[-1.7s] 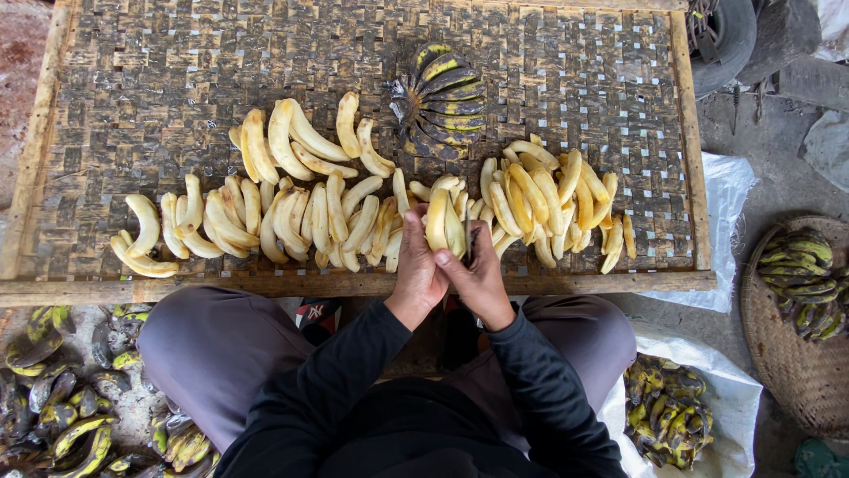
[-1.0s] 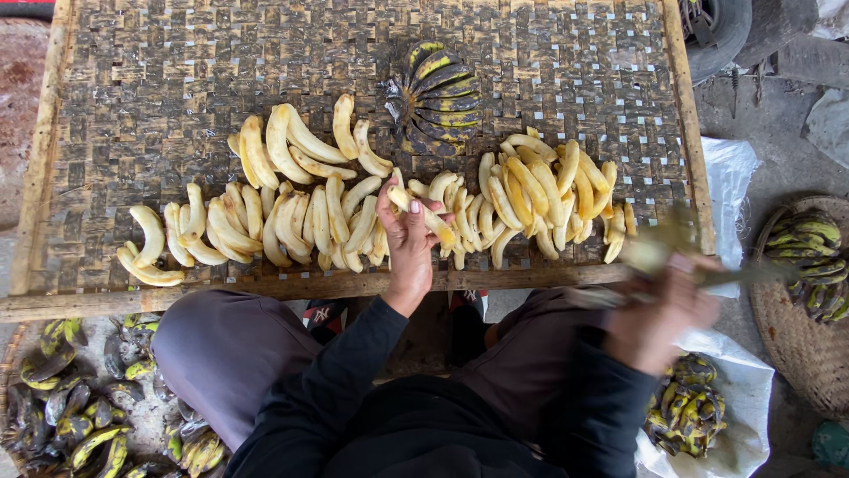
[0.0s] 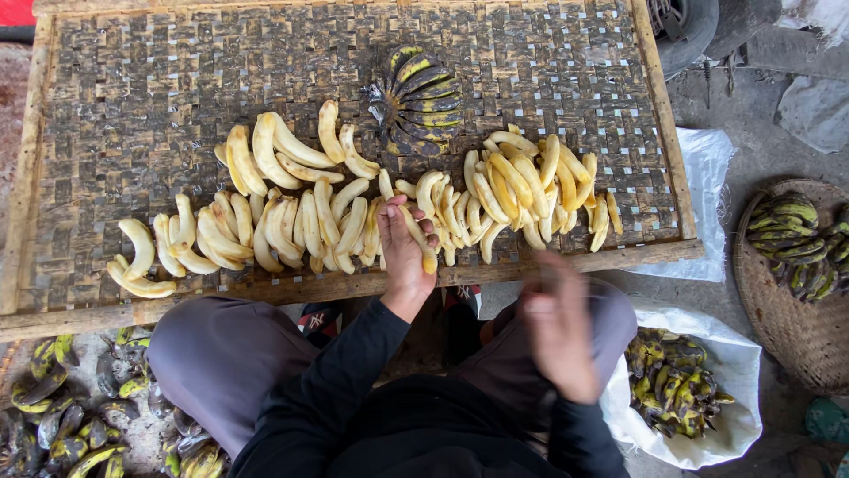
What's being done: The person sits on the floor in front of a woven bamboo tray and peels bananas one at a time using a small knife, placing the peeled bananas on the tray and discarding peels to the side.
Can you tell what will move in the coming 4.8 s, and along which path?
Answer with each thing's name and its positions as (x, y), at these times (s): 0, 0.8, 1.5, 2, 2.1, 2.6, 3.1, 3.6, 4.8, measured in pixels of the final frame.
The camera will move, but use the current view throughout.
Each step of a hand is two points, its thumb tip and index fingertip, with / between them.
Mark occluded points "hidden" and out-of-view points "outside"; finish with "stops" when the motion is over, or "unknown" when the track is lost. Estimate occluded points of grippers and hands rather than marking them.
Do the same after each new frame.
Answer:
small knife: hidden (419, 275) (426, 245) (431, 224) (429, 223) (589, 167) (601, 182) (547, 190) (488, 213)
curved small banana: (417, 235) (391, 229) (414, 248) (423, 252) (425, 251) (432, 224) (440, 197) stops
small banana: hidden hidden hidden hidden hidden hidden hidden (380, 127) (415, 216)
left hand: (390, 209)/(402, 202) (373, 204)/(389, 200) (411, 208)/(428, 214) (434, 216)/(447, 214) (426, 220)/(444, 217) (464, 190)/(455, 174) (403, 155)/(408, 138) (387, 141)/(386, 133) (429, 222)/(423, 191)
right hand: (545, 303)/(547, 267) (431, 287)/(431, 257) (442, 265)/(443, 235) (453, 246)/(452, 220) (455, 246)/(447, 221) (618, 129)/(596, 125) (604, 158)/(614, 145) (560, 160)/(555, 145) (499, 182)/(480, 191)

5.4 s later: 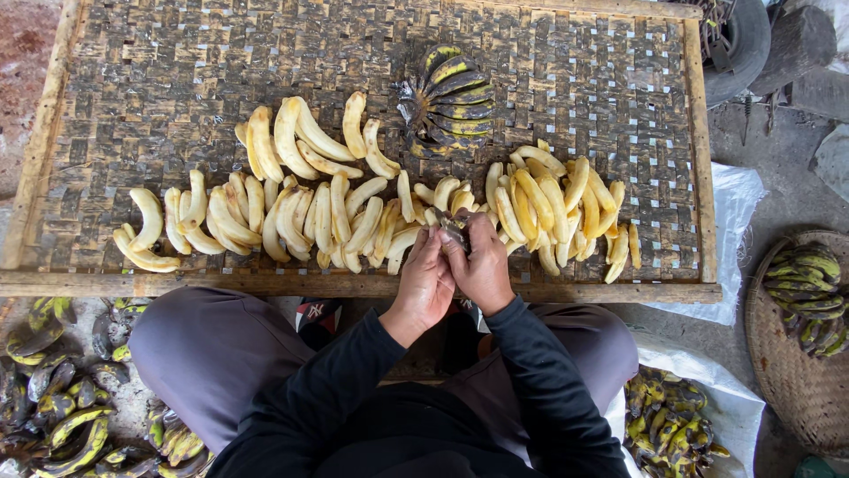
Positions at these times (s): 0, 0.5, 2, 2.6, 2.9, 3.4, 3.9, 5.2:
small knife: (495, 228) (484, 225) (478, 245) hidden hidden hidden (434, 291) hidden
small banana: (447, 227) (440, 236) (411, 232) (389, 229) (401, 235) (424, 246) (425, 250) (460, 212)
banana peel: (454, 234) (466, 224) (443, 219) (829, 446) (706, 444) hidden hidden hidden
left hand: (432, 232)/(440, 224) (427, 233)/(436, 220) (385, 218)/(395, 203) (365, 199)/(376, 193) (378, 206)/(391, 202) (391, 216)/(406, 206) (393, 218)/(411, 211) (458, 192)/(463, 186)
right hand: (442, 236)/(459, 215) (458, 226)/(461, 218) (456, 237)/(452, 235) (821, 450)/(839, 458) (697, 423)/(710, 446) (538, 332)/(536, 296) (447, 304)/(448, 271) (539, 214)/(551, 186)

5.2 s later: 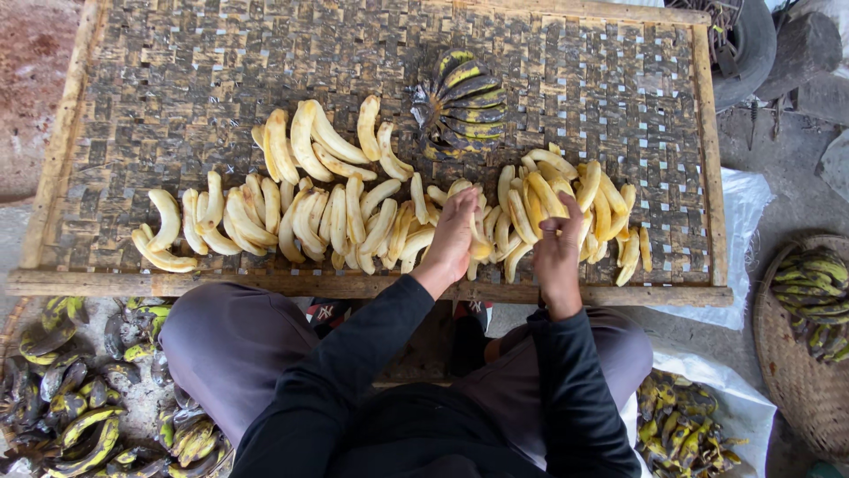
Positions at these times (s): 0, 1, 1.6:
small knife: hidden (547, 246) (472, 238)
dark-skinned small banana: hidden (434, 101) (462, 238)
left hand: (468, 195)/(473, 189) (440, 121)/(431, 103) (469, 250)/(462, 220)
right hand: (551, 218)/(563, 190) (555, 229)/(561, 209) (478, 253)/(487, 219)

